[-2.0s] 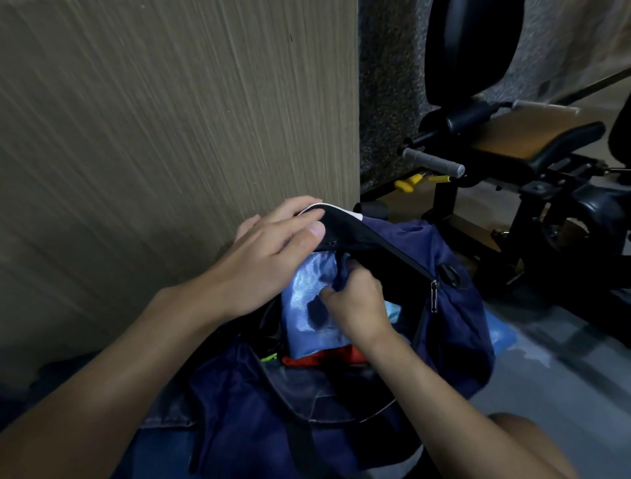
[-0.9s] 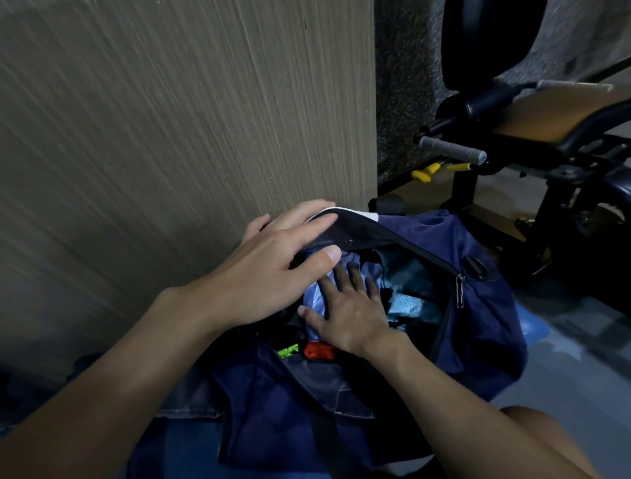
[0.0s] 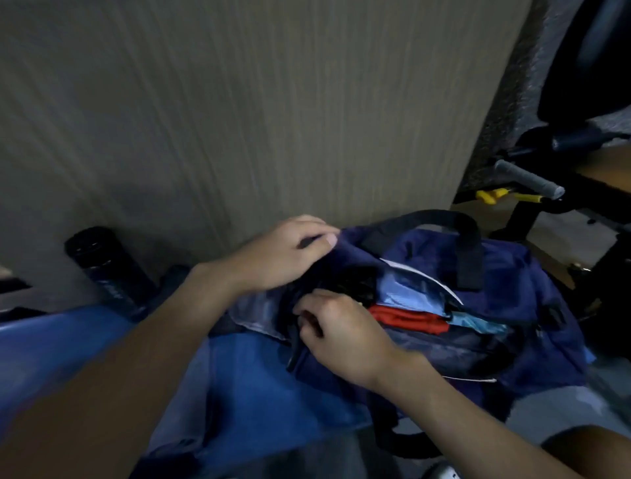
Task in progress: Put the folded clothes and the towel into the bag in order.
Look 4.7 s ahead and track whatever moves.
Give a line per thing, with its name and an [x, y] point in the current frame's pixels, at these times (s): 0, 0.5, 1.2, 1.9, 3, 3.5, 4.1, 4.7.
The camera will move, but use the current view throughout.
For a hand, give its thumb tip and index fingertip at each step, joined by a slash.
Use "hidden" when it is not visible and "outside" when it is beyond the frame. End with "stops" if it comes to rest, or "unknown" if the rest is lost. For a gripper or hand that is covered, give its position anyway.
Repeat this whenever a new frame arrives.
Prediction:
dark gray folded garment: [182, 286] [182, 286] [210, 296] [203, 291] [176, 293] [181, 272] [406, 308] [465, 352]
left hand: [338, 237]/[340, 234] [195, 304]/[200, 289] [208, 307]/[205, 283] [206, 307]/[203, 283] [155, 309]/[160, 274] [182, 267]/[175, 241] [391, 310]/[387, 259] [449, 332]/[422, 277]
right hand: [303, 320]/[298, 321] [210, 326]/[200, 301] [247, 286]/[264, 274] [233, 276]/[239, 248] [175, 279]/[206, 264] [196, 255]/[218, 222] [422, 260]/[435, 220] [522, 310]/[510, 308]

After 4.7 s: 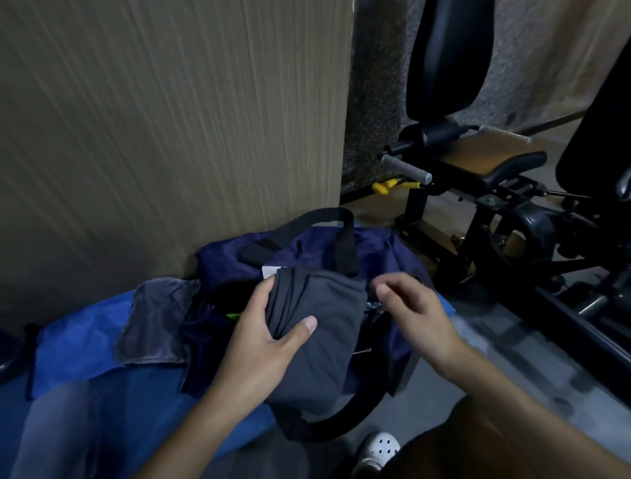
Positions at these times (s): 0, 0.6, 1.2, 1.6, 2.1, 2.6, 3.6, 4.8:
navy duffel bag: [315, 316] [321, 318] [316, 314] [307, 310] [304, 315] [300, 316] [301, 320] [313, 312]
dark gray folded garment: [315, 334] [293, 351] [330, 299] [350, 273] [353, 280] [358, 265] [365, 274] [353, 280]
left hand: [314, 319]/[291, 273] [290, 328]/[269, 289] [313, 265]/[308, 265] [337, 240]/[330, 239] [346, 246]/[337, 244] [362, 265]/[339, 240] [370, 277]/[361, 270] [342, 291]/[345, 290]
right hand: [376, 286]/[368, 286] [353, 309]/[346, 280] [358, 284]/[355, 210] [361, 277]/[359, 202] [366, 283]/[363, 205] [369, 288]/[366, 211] [388, 296]/[374, 213] [382, 293]/[374, 226]

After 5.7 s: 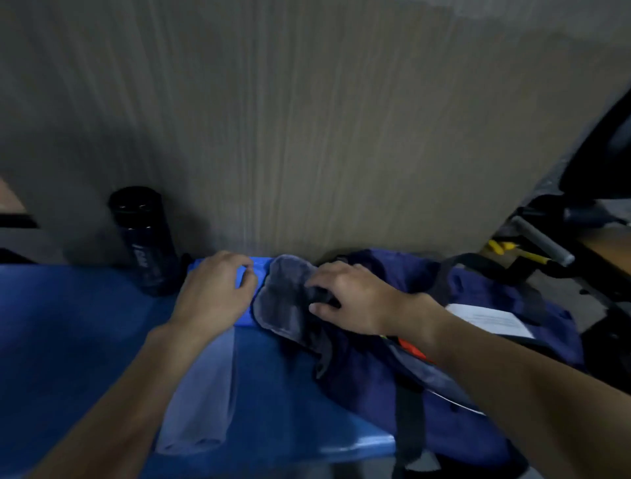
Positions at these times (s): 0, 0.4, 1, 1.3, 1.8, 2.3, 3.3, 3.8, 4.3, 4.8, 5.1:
shiny royal blue shorts: [246, 286] [246, 286] [247, 293] [246, 292] [249, 293] [238, 288] [224, 280] [246, 261] [317, 264] [444, 338] [503, 357]
left hand: [253, 273]/[252, 272] [224, 300]/[223, 283] [225, 305]/[223, 277] [229, 296]/[226, 279] [227, 299]/[226, 281] [220, 287]/[221, 275] [194, 305]/[200, 270] [207, 284]/[212, 238] [307, 271]/[294, 254] [439, 345]/[464, 284] [506, 358]/[515, 272]
right hand: [309, 303]/[305, 282] [244, 303]/[240, 288] [276, 283]/[290, 253] [269, 277]/[294, 258] [269, 285]/[297, 261] [246, 262]/[239, 213] [226, 266]/[261, 253] [237, 242]/[260, 233] [323, 239]/[344, 220] [465, 352]/[484, 243] [529, 352]/[538, 311]

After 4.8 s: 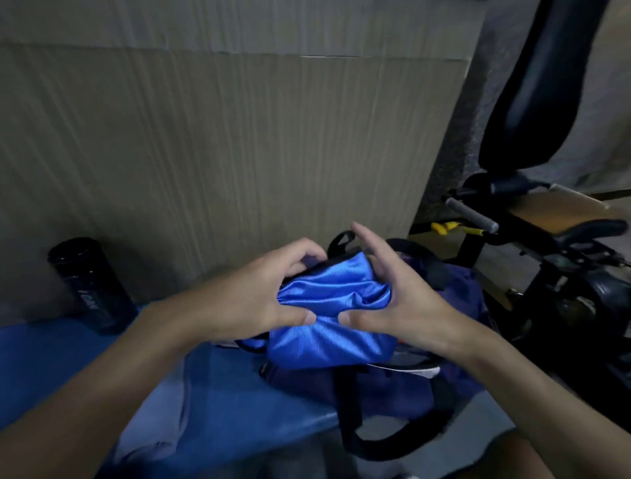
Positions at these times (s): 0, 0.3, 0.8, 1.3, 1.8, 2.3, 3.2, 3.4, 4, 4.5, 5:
navy duffel bag: [385, 341] [385, 341] [385, 341] [385, 341] [384, 338] [382, 335] [385, 326] [384, 326] [381, 330] stops
shiny royal blue shorts: [330, 311] [369, 315] [398, 352] [422, 354] [432, 372] [440, 375] [377, 300] [361, 294] [354, 290] [351, 287] [350, 286]
left hand: [319, 317]/[329, 265] [361, 315]/[359, 249] [407, 328]/[419, 270] [438, 317]/[432, 270] [389, 324]/[388, 323] [385, 319]/[381, 283] [392, 230]/[387, 214] [384, 228]/[379, 212] [380, 232]/[376, 216] [379, 235]/[375, 217] [379, 250]/[377, 216]
right hand: [339, 318]/[347, 231] [386, 308]/[389, 275] [410, 349]/[402, 291] [439, 337]/[460, 282] [456, 356]/[477, 315] [463, 355]/[496, 320] [402, 280]/[419, 267] [378, 273]/[401, 267] [368, 271]/[383, 257] [343, 279]/[357, 257] [336, 284]/[352, 260]

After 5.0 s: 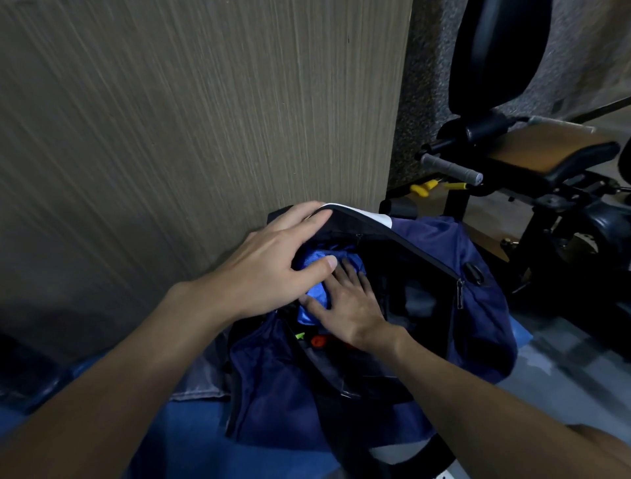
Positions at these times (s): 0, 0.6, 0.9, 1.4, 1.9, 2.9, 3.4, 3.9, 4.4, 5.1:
navy duffel bag: [370, 341] [370, 337] [368, 340] [375, 328] [381, 323] [381, 323] [364, 338] [358, 344] stops
shiny royal blue shorts: [323, 288] [324, 288] [323, 286] [334, 299] stops
gray-blue folded towel: [93, 448] [93, 448] [93, 448] [93, 448] outside [183, 415] [440, 344] [452, 354] [388, 300] [373, 291]
left hand: [334, 256]/[329, 204] [335, 250]/[331, 205] [333, 247]/[332, 208] [279, 300]/[287, 273] outside/[71, 466] [193, 396]/[146, 350] [370, 303]/[374, 294] [389, 280]/[391, 242] [400, 227]/[391, 192] [385, 231]/[382, 198]
right hand: [301, 294]/[318, 258] [301, 294]/[318, 257] [300, 293]/[314, 257] [279, 374]/[282, 339] outside/[150, 430] [209, 375]/[232, 340] [460, 324]/[465, 274] [432, 350]/[450, 290] [365, 297]/[399, 250] [347, 315]/[360, 252]

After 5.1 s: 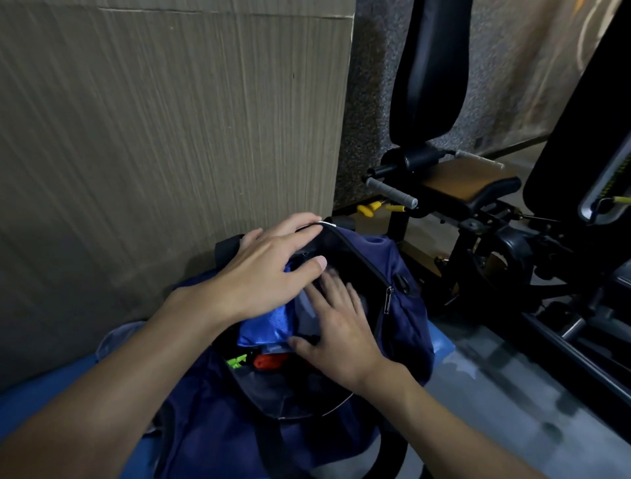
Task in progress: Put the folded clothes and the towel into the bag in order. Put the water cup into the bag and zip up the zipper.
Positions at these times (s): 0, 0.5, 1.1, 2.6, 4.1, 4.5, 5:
navy duffel bag: [301, 360] [299, 364] [301, 361] [343, 319] [343, 319] [361, 323] [354, 325]
gray-blue folded towel: [314, 311] [319, 303] [318, 306] [334, 303] stops
black water bottle: outside outside outside outside outside outside [70, 413]
left hand: [322, 256]/[323, 222] [320, 269]/[325, 233] [315, 275]/[323, 236] [110, 404]/[136, 375] outside outside [16, 409]/outside
right hand: [289, 335]/[303, 273] [303, 320]/[321, 269] [303, 329]/[320, 274] [127, 464]/[136, 438] outside/[7, 436] [148, 394]/[152, 356] [197, 352]/[205, 328]

